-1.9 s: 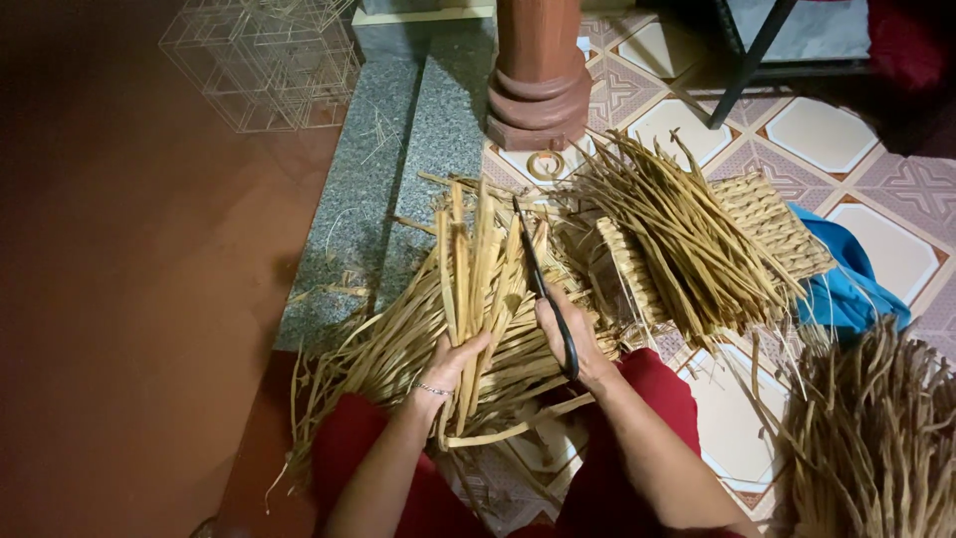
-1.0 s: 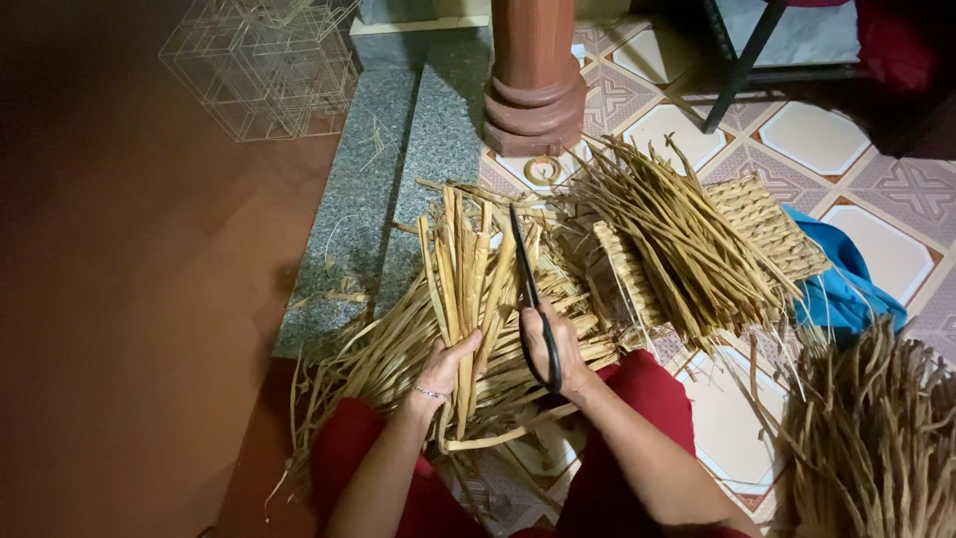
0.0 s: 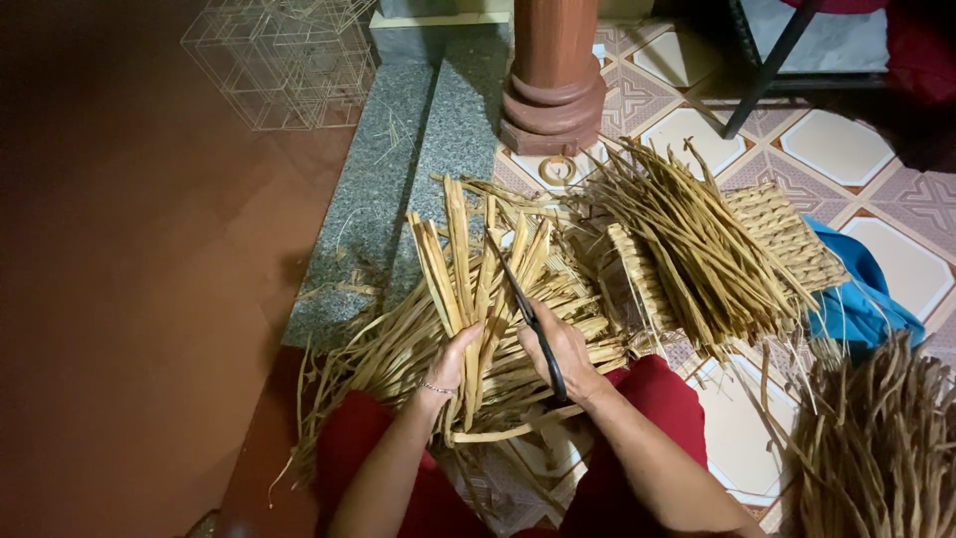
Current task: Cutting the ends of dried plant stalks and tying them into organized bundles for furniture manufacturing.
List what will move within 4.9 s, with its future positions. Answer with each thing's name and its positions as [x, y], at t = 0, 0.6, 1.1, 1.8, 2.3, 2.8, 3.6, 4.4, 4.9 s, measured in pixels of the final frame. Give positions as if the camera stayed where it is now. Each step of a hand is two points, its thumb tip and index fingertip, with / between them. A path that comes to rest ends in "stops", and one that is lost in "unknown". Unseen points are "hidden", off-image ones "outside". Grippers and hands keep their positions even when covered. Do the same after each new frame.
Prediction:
black scissors: [527, 311] [548, 294] [548, 291] [560, 289] [580, 290] [557, 296] [575, 291] [532, 316] [532, 311]
handful of dried stalks: [468, 306] [474, 309] [477, 312] [479, 312] [474, 311] [478, 317] [478, 312] stops
left hand: [475, 324]/[493, 315] [482, 333]/[498, 332] [493, 344]/[496, 335] [497, 342]/[500, 342] [481, 334]/[485, 325] [483, 342]/[478, 338] [495, 335]/[494, 348] [497, 329]/[491, 331] [480, 320]/[492, 309]
right hand: [524, 331]/[529, 302] [543, 313]/[540, 301] [547, 309]/[551, 284] [553, 308]/[550, 306] [577, 302]/[568, 282] [556, 311]/[560, 285] [568, 306]/[562, 303] [530, 335]/[533, 306] [534, 326]/[530, 314]

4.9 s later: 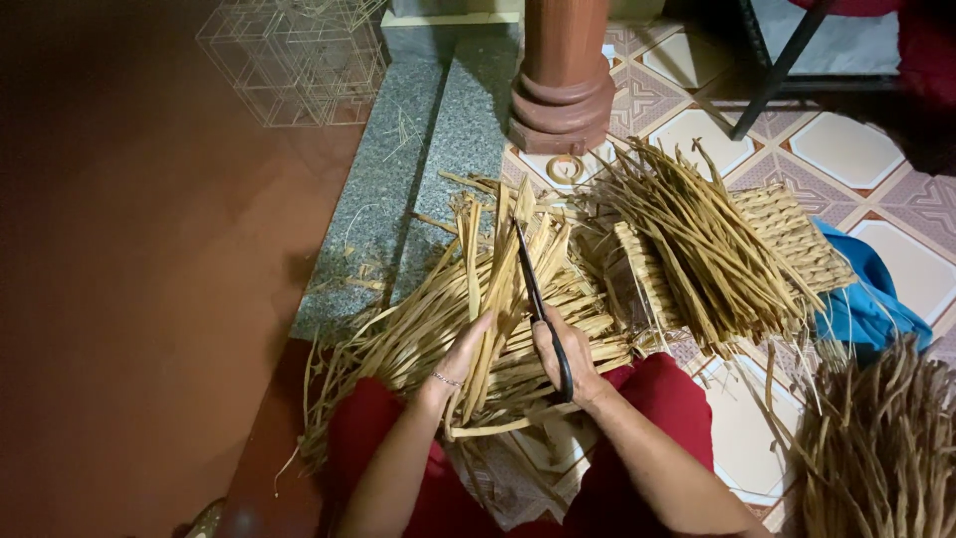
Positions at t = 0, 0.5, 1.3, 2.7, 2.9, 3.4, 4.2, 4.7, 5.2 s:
black scissors: [538, 308] [545, 297] [539, 305] [597, 284] [612, 290] [619, 298] [691, 322] [636, 354] [644, 344]
handful of dried stalks: [490, 306] [495, 307] [496, 307] [555, 319] [566, 320] [581, 321] [574, 329] [565, 338] [556, 332]
left hand: [485, 316]/[497, 306] [498, 322]/[503, 316] [495, 321]/[499, 318] [557, 394]/[544, 343] [559, 387]/[542, 322] [552, 391]/[532, 315] [579, 366]/[553, 313] [576, 363]/[548, 312] [570, 358]/[545, 310]
right hand: [539, 322]/[535, 310] [547, 314]/[543, 294] [536, 321]/[534, 307] [552, 323]/[557, 296] [570, 327]/[575, 298] [562, 342]/[573, 315] [663, 350]/[678, 284] [643, 391]/[648, 323] [638, 379]/[648, 313]

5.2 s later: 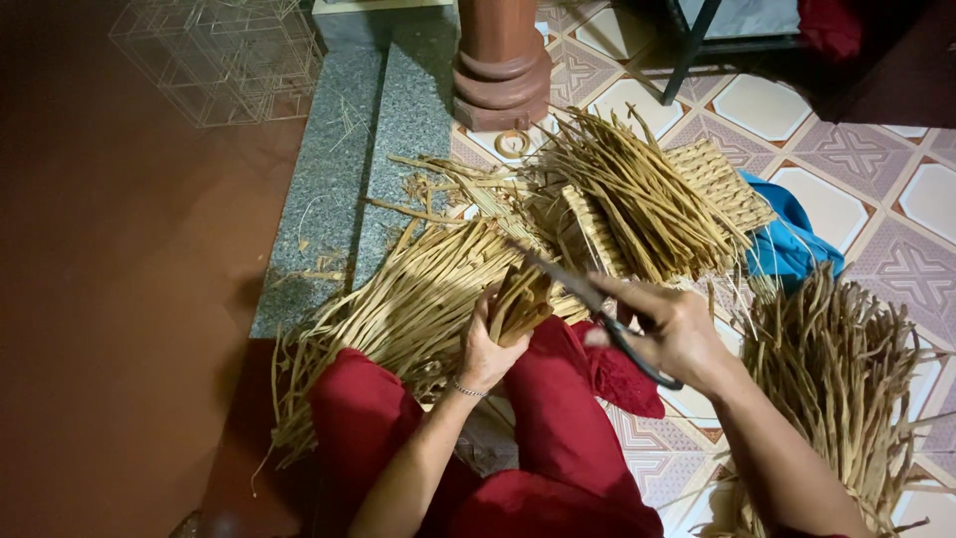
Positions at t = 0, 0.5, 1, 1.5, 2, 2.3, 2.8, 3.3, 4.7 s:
black scissors: [595, 303] [608, 279] [602, 309] [590, 306] [617, 279] [611, 272] [540, 299] [539, 269] [546, 265]
handful of dried stalks: [517, 305] [515, 305] [513, 303] [509, 313] [446, 262] [333, 136] hidden hidden [495, 273]
left hand: [533, 329]/[505, 285] [533, 337]/[475, 275] [531, 332]/[473, 272] [529, 335]/[510, 302] [472, 256]/[464, 254] [327, 54]/[324, 68] unknown
right hand: [591, 336]/[597, 274] [598, 321]/[604, 260] [593, 352]/[595, 285] [594, 335]/[596, 280] [599, 306]/[608, 254] [604, 286]/[600, 261] [525, 315]/[533, 284] [526, 282]/[536, 252] [512, 251]/[503, 257]

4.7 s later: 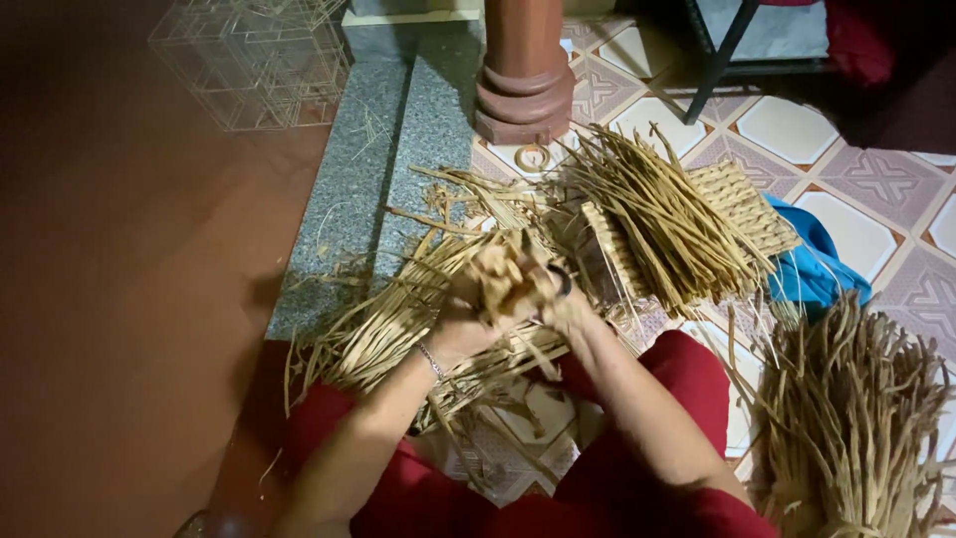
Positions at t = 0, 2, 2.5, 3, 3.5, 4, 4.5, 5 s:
black scissors: [556, 281] [577, 278] [564, 279] [558, 254] [599, 250] [542, 258] [601, 256] [600, 259]
handful of dried stalks: [505, 287] hidden [301, 65] [346, 110] [247, 72] [331, 129] [212, 116] [166, 92]
right hand: [522, 265]/[513, 270] [568, 295]/[582, 266] [553, 308]/[565, 257] [539, 269]/[560, 225] [592, 269]/[588, 256] [528, 299]/[558, 236] [620, 239]/[584, 254] [625, 243]/[578, 256]

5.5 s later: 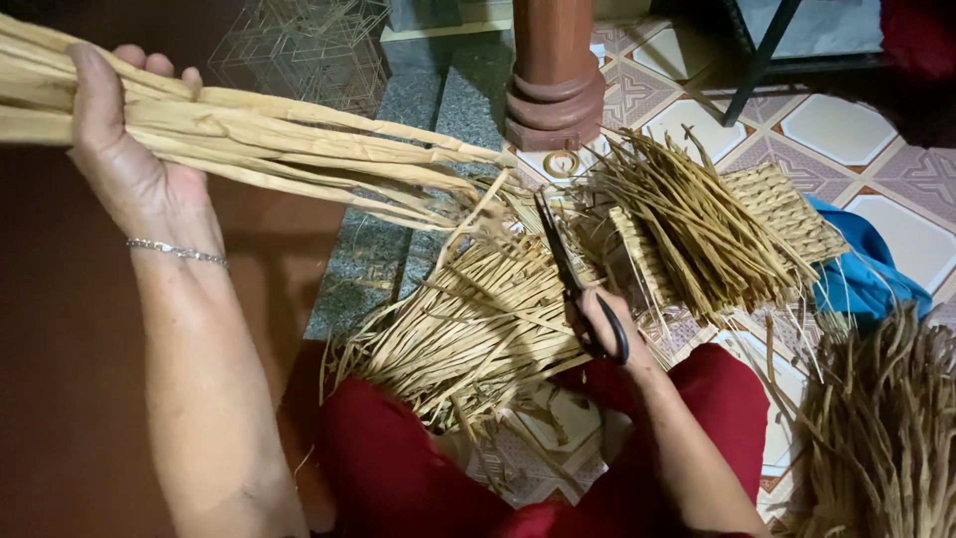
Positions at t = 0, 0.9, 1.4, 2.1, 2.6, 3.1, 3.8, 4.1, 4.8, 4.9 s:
black scissors: [571, 284] [548, 287] [613, 266] [536, 311] [549, 300] [574, 293] [538, 291] [540, 274] [546, 268] [544, 265]
handful of dried stalks: [209, 127] [230, 153] [212, 139] [186, 161] [188, 182] [214, 204] [181, 136] [222, 123] [262, 79] [273, 80]
left hand: [73, 55]/[110, 56] [153, 99]/[185, 102] [94, 84]/[131, 81] [15, 137]/[40, 127] [13, 165]/[35, 156] [29, 187]/[54, 195] [21, 97]/[64, 104] [86, 54]/[125, 64] outside/[187, 5] outside
right hand: [590, 289]/[573, 289] [567, 298]/[561, 316] [620, 268]/[600, 300] [561, 304]/[515, 315] [579, 289]/[527, 295] [599, 282]/[551, 291] [527, 320]/[557, 286] [530, 306]/[560, 263] [533, 299]/[567, 258] [532, 293]/[567, 255]

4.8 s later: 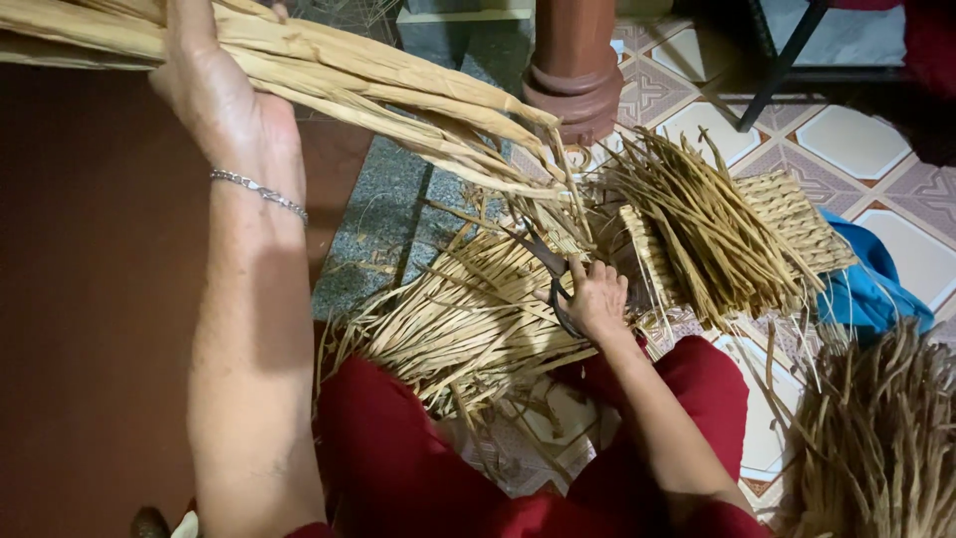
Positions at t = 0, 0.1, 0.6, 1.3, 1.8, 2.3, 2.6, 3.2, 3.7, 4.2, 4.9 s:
black scissors: [553, 265] [550, 262] [554, 326] [611, 408] [584, 384] [589, 383] [630, 372] [630, 372] [630, 372] [630, 372] hidden
handful of dried stalks: [276, 60] [288, 61] [289, 95] [551, 190] [694, 254] [686, 267] [686, 267] hidden hidden hidden hidden
large bunch of golden dried stalks: [707, 229] [707, 229] [707, 229] [707, 229] [707, 229] [707, 229] [707, 229] [674, 273] [661, 274] [646, 273] [419, 379]
left hand: outside outside [201, 6]/[222, 13] [625, 226]/[641, 220] [718, 302]/[754, 303] [668, 291]/[749, 286] [648, 308]/[633, 292] [675, 313]/[623, 315] [669, 318]/[652, 321] [659, 316]/[651, 314] [565, 408]/[548, 366]
right hand: [538, 295]/[573, 255] [536, 289]/[573, 252] [541, 335]/[566, 327] [592, 435]/[602, 406] [588, 410]/[575, 379] [581, 425]/[566, 404] [617, 435]/[593, 418] [740, 272]/[765, 273] [691, 291]/[718, 288] [669, 306]/[694, 289] [559, 436]/[502, 306]

